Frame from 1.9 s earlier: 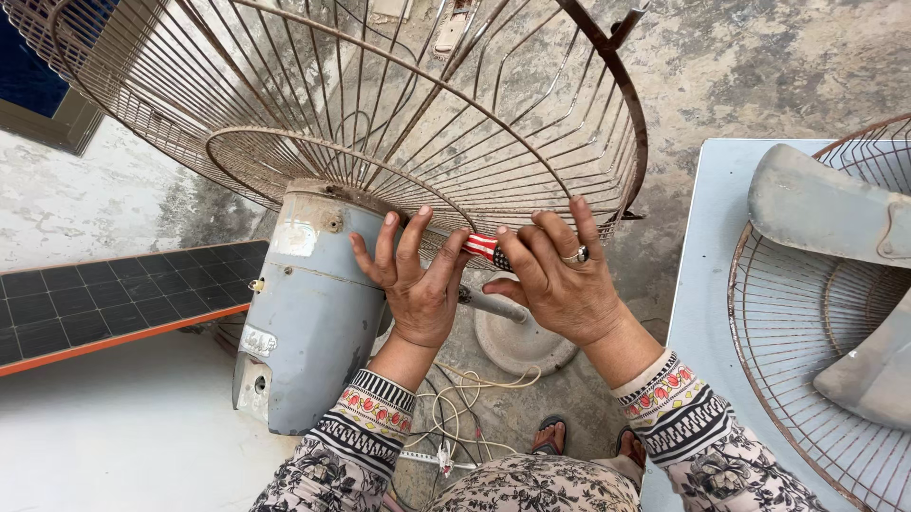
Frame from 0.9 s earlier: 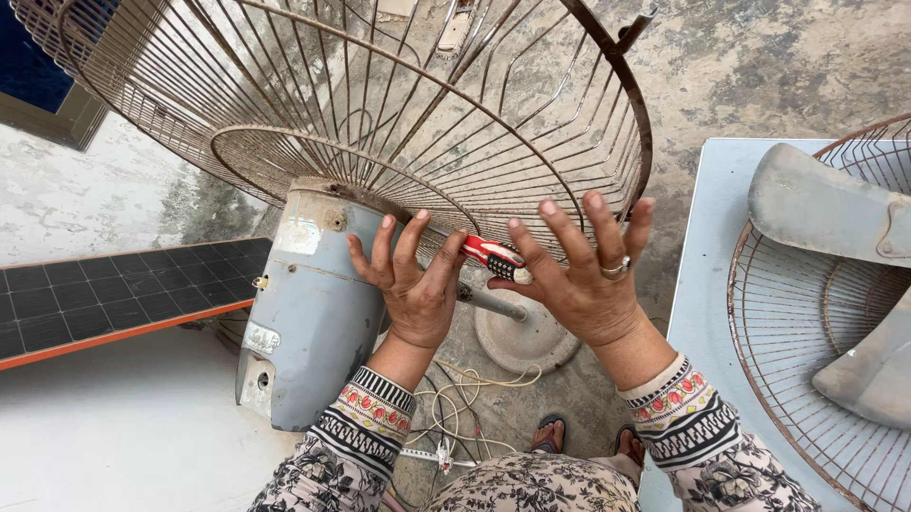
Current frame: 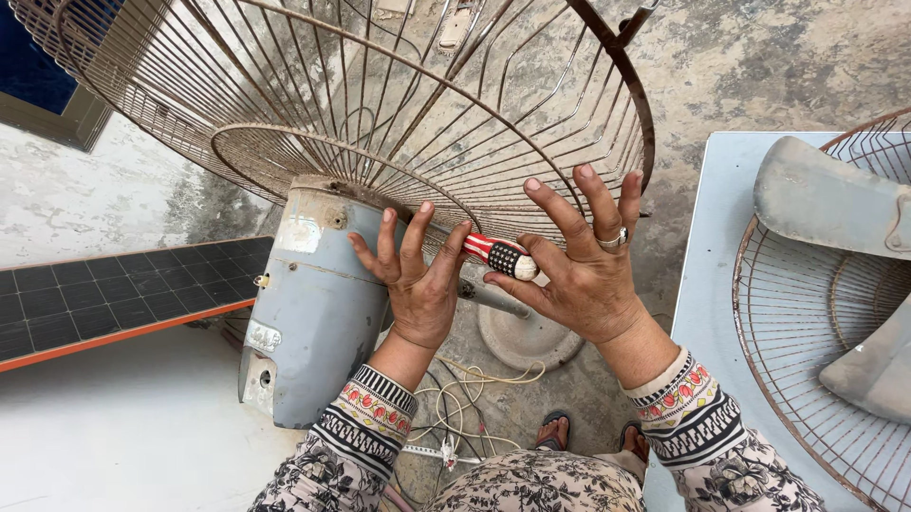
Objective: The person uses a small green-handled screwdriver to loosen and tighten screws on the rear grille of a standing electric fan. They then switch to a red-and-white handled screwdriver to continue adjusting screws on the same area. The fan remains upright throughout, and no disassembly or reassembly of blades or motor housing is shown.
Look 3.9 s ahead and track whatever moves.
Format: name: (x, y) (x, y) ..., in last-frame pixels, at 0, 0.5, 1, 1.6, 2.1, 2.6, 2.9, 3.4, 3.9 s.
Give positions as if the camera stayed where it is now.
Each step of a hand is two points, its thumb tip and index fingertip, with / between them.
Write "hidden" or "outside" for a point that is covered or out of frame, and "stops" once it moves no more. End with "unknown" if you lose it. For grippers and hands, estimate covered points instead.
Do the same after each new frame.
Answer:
right hand: (484, 277)/(527, 253) (485, 277)/(527, 253) (488, 277)/(526, 251) (491, 280)/(526, 253) (495, 280)/(539, 243) (494, 275)/(558, 266) (485, 285)/(548, 271) (492, 284)/(533, 253) (511, 288)/(521, 241)

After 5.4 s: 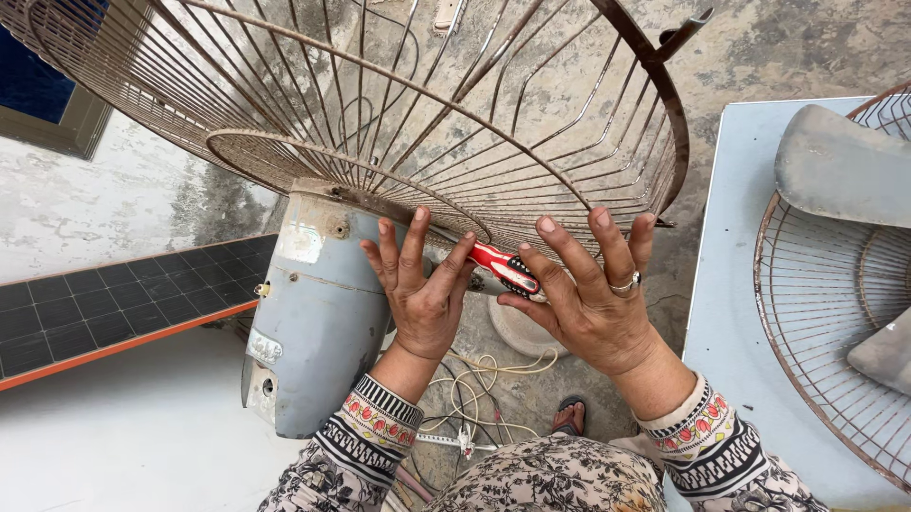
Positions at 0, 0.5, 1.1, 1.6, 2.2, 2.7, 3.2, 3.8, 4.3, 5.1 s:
right hand: (505, 304)/(521, 251) (511, 298)/(511, 257) (515, 295)/(504, 263) (515, 294)/(507, 262) (510, 302)/(519, 247) (501, 299)/(525, 248) (498, 299)/(524, 247) (499, 300)/(524, 249) (497, 302)/(525, 249) (497, 306)/(536, 261)

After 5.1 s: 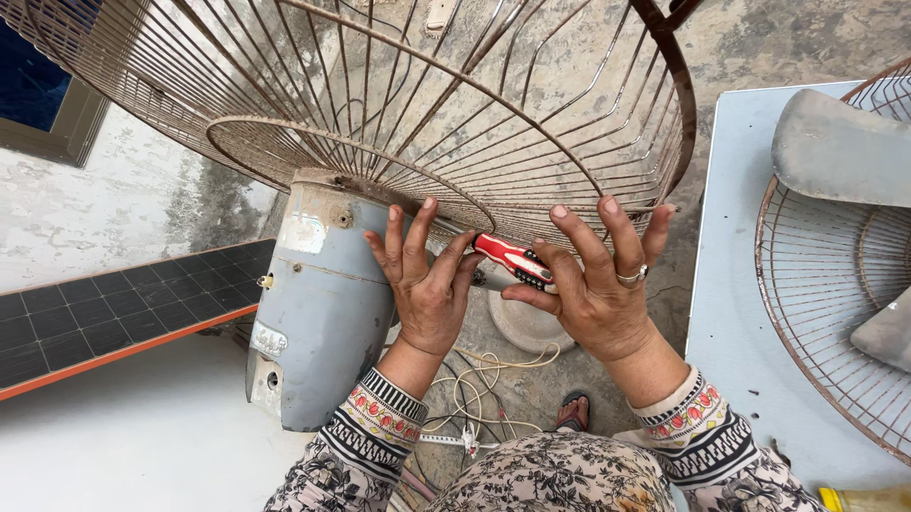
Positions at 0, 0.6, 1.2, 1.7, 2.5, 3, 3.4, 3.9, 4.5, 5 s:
red-and-white flag-patterned screwdriver: (491, 247) (488, 247) (489, 246) (491, 245) (491, 244) (490, 246) (501, 248) (499, 248) (499, 243) (444, 263)
left hand: (481, 256)/(473, 236) (477, 255)/(470, 237) (478, 256)/(472, 235) (479, 254)/(471, 234) (481, 253)/(475, 230) (481, 254)/(474, 231) (484, 242)/(492, 225) (485, 251)/(490, 222) (486, 248)/(487, 226) (433, 276)/(427, 245)
right hand: (503, 299)/(542, 253) (502, 299)/(537, 254) (505, 299)/(540, 257) (497, 290)/(544, 253) (499, 290)/(546, 256) (498, 291)/(545, 257) (507, 309)/(548, 250) (518, 296)/(551, 250) (519, 283)/(541, 240) (510, 297)/(524, 275)

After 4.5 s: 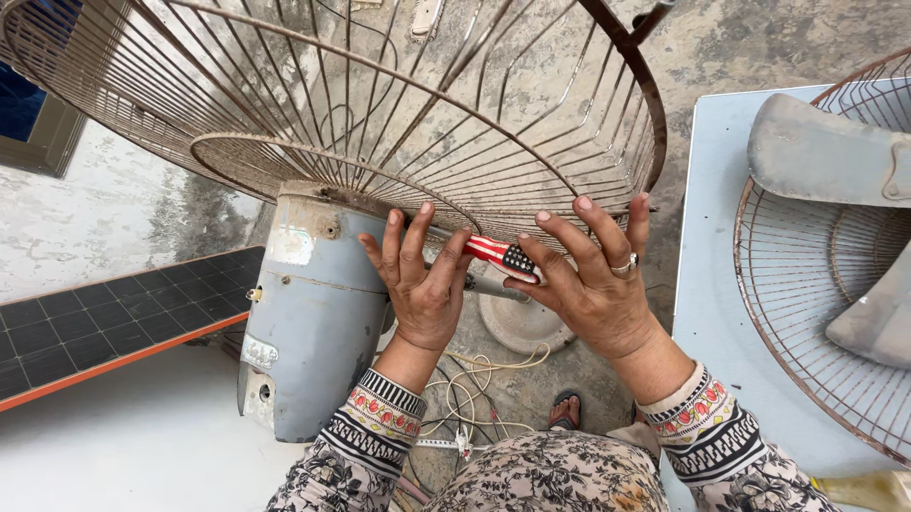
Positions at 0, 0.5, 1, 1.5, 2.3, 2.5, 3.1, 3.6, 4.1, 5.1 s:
red-and-white flag-patterned screwdriver: (483, 247) (426, 270) (295, 264) (305, 276) (318, 278) (314, 277) (312, 291) (316, 291) (319, 293) (329, 296)
left hand: (470, 252)/(470, 230) (415, 283)/(408, 253) (306, 286)/(276, 250) (307, 297)/(286, 263) (325, 293)/(303, 259) (318, 302)/(295, 264) (313, 308)/(291, 277) (317, 309)/(298, 276) (321, 312)/(300, 283) (331, 316)/(311, 287)
right hand: (503, 286)/(523, 243) (491, 302)/(504, 280) (434, 242)/(438, 235) (438, 236)/(439, 246) (440, 243)/(446, 237) (429, 243)/(436, 228) (449, 240)/(451, 233) (440, 239)/(446, 225) (443, 240)/(444, 235) (447, 241)/(452, 225)

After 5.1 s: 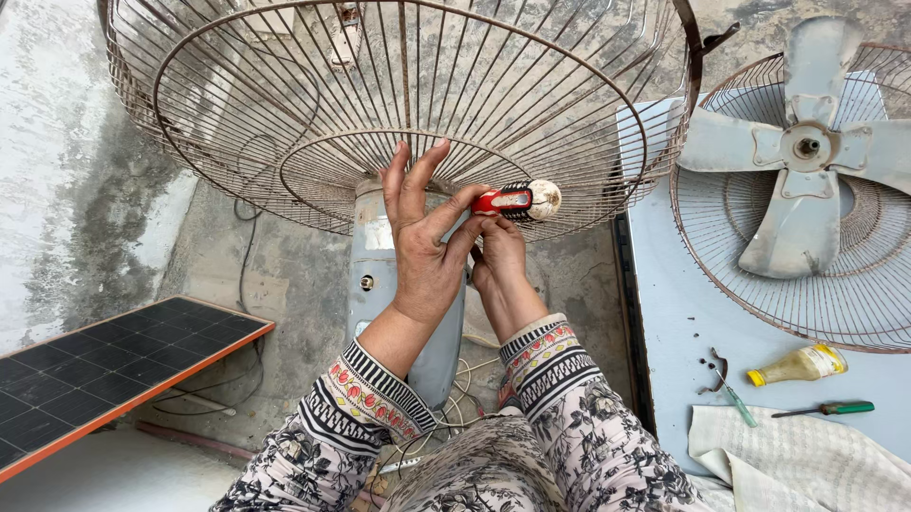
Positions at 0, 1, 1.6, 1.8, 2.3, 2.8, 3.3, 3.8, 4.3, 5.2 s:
red-and-white flag-patterned screwdriver: (495, 202) (538, 229) (526, 237) (521, 237) (513, 239) (510, 235) stops
left hand: (489, 221)/(489, 193) (516, 233)/(519, 213) (508, 241)/(511, 223) (505, 242)/(506, 221) (494, 241)/(499, 226) (493, 235)/(494, 231) (493, 230)/(493, 235) (490, 233)/(491, 234) (488, 233)/(492, 234) (497, 230)/(495, 229)
right hand: (480, 219)/(482, 207) (592, 240)/(572, 222) (538, 267)/(560, 238) (536, 265)/(556, 237) (529, 272)/(540, 236) (529, 270)/(533, 238) (536, 265)/(531, 247) (538, 262)/(536, 239) (538, 260)/(534, 237) (539, 262)/(559, 229)

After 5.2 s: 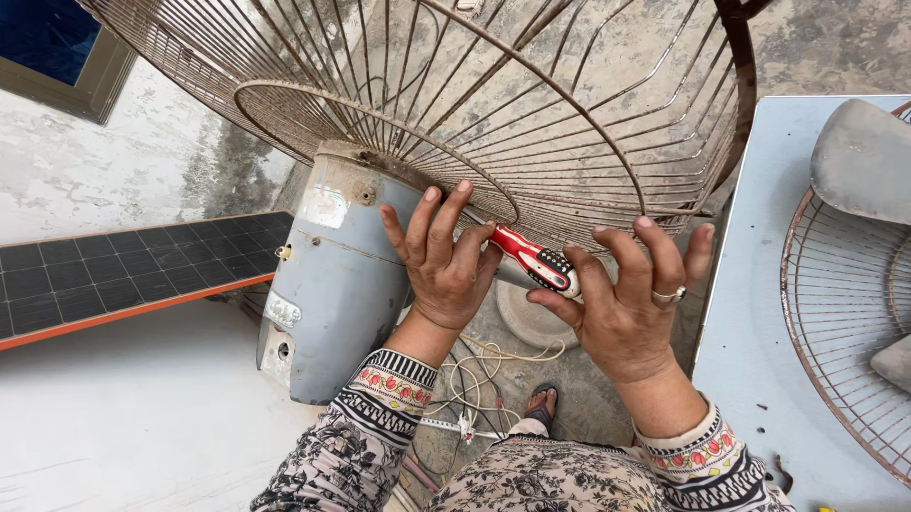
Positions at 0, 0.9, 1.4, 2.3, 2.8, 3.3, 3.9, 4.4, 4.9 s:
left hand: (496, 235)/(490, 235) (499, 243)/(502, 223) (499, 245)/(497, 219) (493, 241)/(497, 213) (499, 241)/(504, 212) (498, 239)/(497, 211) stops
right hand: (524, 301)/(576, 258) (543, 296)/(560, 250) (539, 291)/(561, 246) (543, 281)/(573, 229) (534, 283)/(577, 240) (538, 287)/(560, 241) (536, 281)/(573, 246) (543, 289)/(564, 246) (551, 287)/(564, 241)

